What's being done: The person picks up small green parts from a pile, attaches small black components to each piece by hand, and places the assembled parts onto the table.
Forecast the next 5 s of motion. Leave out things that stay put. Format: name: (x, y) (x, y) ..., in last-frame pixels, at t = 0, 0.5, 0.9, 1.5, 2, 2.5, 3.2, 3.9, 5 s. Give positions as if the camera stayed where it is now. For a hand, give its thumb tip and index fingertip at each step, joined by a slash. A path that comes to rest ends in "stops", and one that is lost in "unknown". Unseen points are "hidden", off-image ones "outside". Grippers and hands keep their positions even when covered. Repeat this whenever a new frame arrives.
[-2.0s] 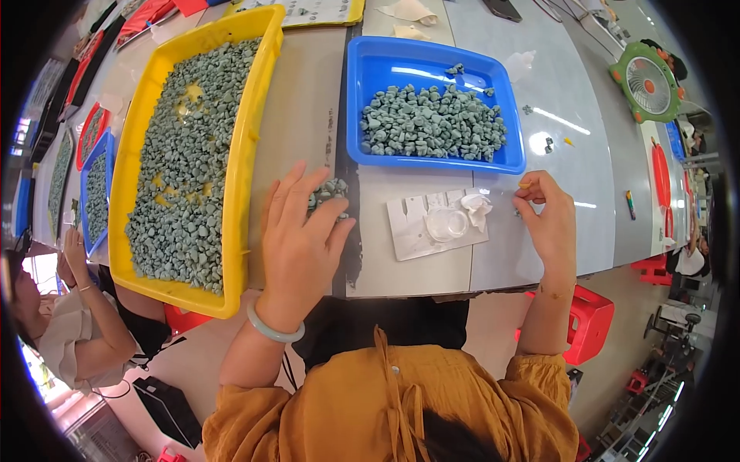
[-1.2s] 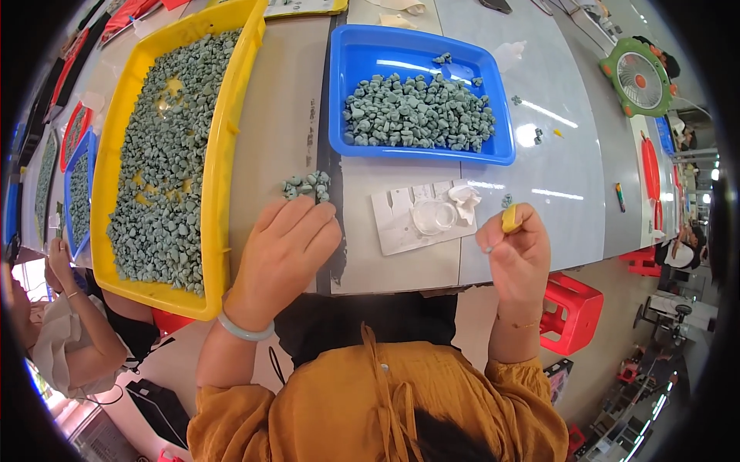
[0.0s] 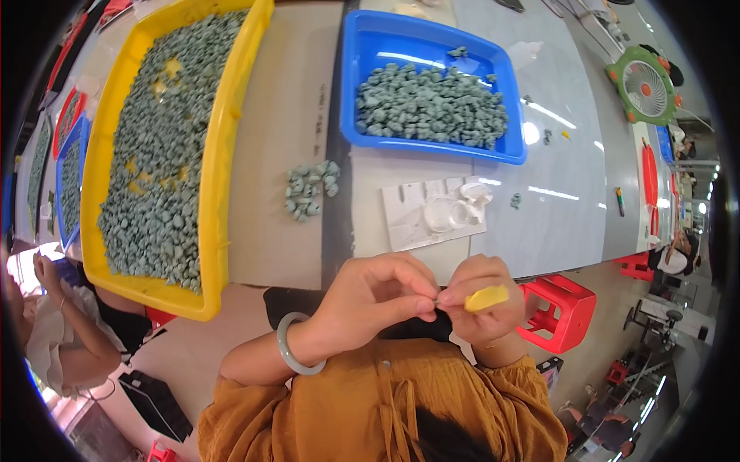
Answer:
small green molded part: (408, 285) (387, 265) (381, 260) (376, 265) (381, 266) hidden hidden (433, 279) (404, 256)
left hand: (427, 306)/(427, 301) (388, 282)/(381, 256) (379, 275)/(377, 252) (371, 277)/(376, 258) (376, 277)/(375, 260) (395, 282)/(400, 276) (419, 292)/(422, 287) (424, 281)/(427, 277) (385, 252)/(399, 249)
right hand: (436, 302)/(451, 299) (544, 167)/(553, 155) (547, 139)/(555, 127) (556, 162)/(560, 144) (519, 207)/(525, 188) (521, 206)/(533, 188) (433, 293)/(449, 279) (448, 274)/(470, 259) (397, 293)/(399, 289)

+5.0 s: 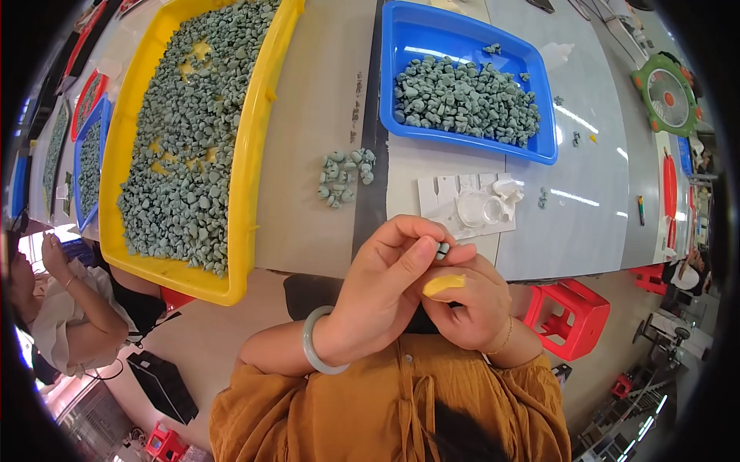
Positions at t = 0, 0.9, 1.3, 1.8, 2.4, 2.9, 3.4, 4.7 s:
small green molded part: (443, 248) (458, 300) (450, 283) (440, 261) (444, 258) (449, 266) (446, 270) hidden
tiny gray-green component: hidden hidden hidden (503, 219) (480, 242) (455, 265) hidden hidden
left hand: (424, 243)/(437, 241) (449, 302)/(453, 298) (447, 290)/(451, 287) (442, 269)/(449, 258) (445, 271)/(449, 248) (445, 280)/(450, 253) (442, 283)/(448, 261) (324, 215)/(325, 202)
right hand: (428, 285)/(433, 281) (461, 300)/(481, 287) (478, 279)/(502, 274) (510, 217)/(524, 215) (507, 241)/(531, 232) (458, 274)/(481, 269) (457, 285)/(463, 291) (547, 192)/(554, 180)

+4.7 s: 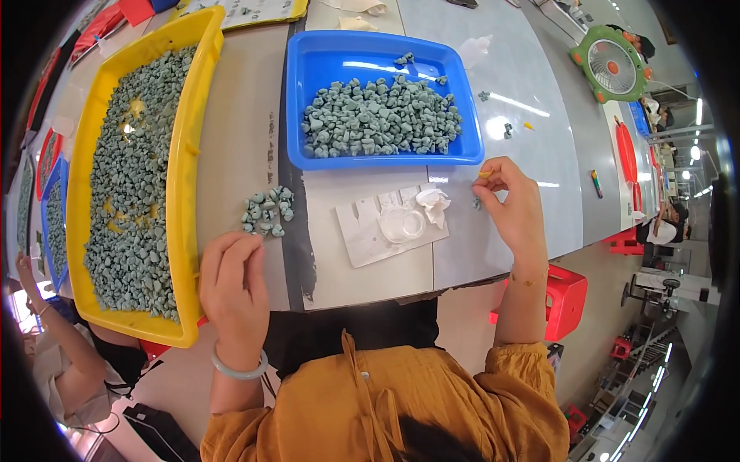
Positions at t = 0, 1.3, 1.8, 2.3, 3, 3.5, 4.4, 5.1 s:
small green molded part: hidden hidden hidden hidden (400, 305) (378, 281) (379, 281) (379, 288)
tiny gray-green component: hidden hidden hidden hidden hidden (431, 231) (398, 289) hidden
left hand: (257, 254)/(254, 243) (380, 301)/(390, 293) (386, 305)/(391, 299) (388, 312)/(391, 301) (389, 312)/(393, 306) (383, 294)/(383, 274) (377, 299)/(377, 271) (376, 300)/(372, 280)
right hand: (482, 190)/(486, 177) (422, 278)/(436, 269) (407, 301)/(415, 305) (407, 319)/(403, 319) (404, 308)/(422, 304) (439, 228)/(454, 224) (398, 292)/(422, 280) (391, 303)/(396, 301)

